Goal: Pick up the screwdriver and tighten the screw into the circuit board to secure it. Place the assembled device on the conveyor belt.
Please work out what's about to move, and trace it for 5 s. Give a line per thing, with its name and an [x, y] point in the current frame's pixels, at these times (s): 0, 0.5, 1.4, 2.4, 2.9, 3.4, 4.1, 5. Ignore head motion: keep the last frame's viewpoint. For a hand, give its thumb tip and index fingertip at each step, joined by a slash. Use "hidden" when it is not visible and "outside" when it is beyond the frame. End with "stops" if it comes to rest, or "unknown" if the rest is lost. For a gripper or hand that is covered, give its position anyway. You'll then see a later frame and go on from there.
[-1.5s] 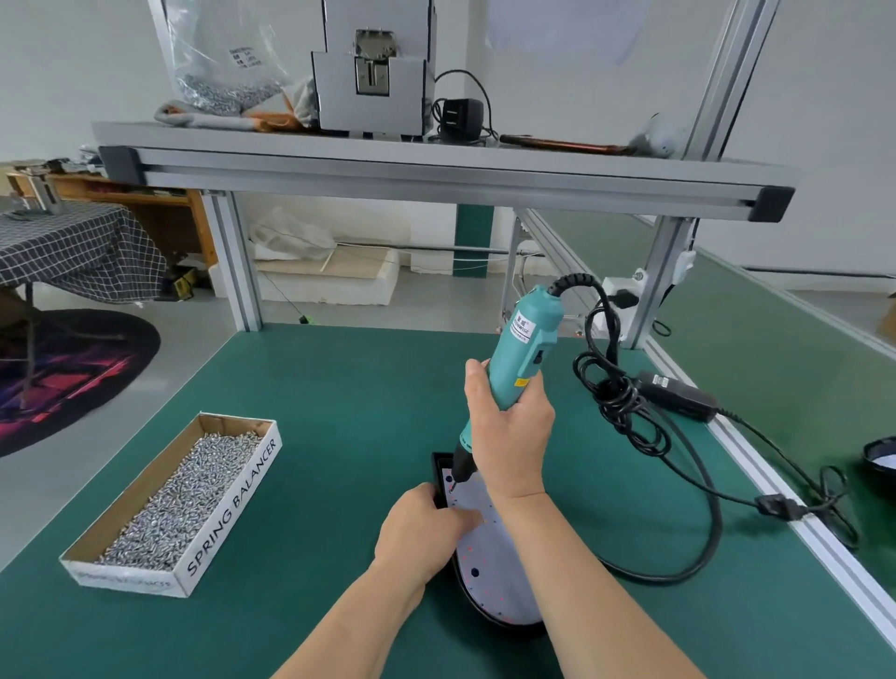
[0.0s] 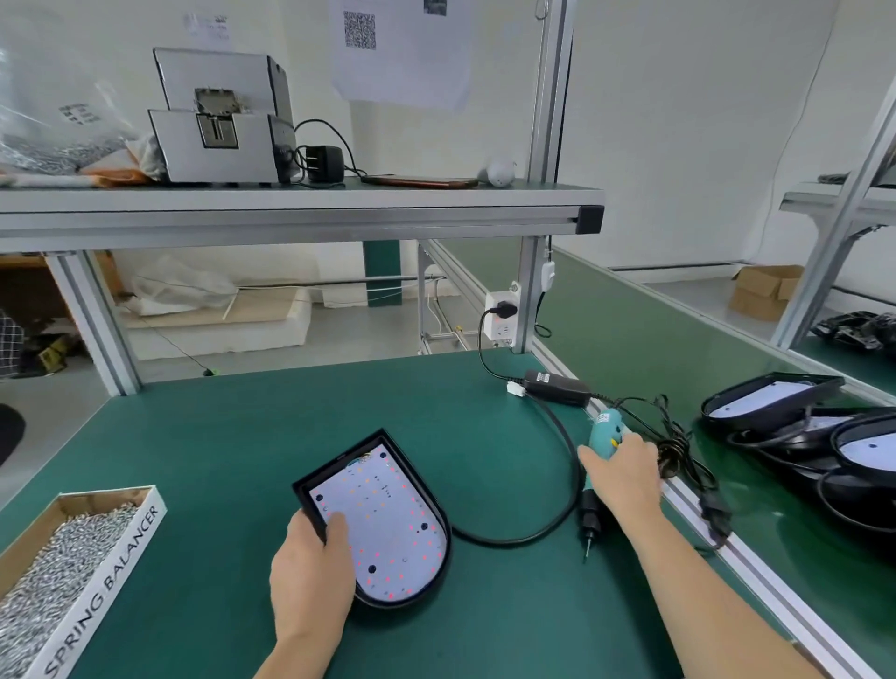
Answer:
black lamp housing with white circuit board: [375, 521] [378, 521] [379, 528] [426, 474] [499, 467] hidden hidden hidden
left hand: [331, 515]/[336, 533] [330, 510]/[336, 522] [326, 518]/[328, 542] [315, 501]/[342, 519] [325, 508]/[337, 523] unknown
right hand: [582, 449]/[612, 448] [565, 439]/[564, 429] [418, 456]/[425, 509] [444, 483]/[443, 471] [509, 497]/[515, 479] unknown

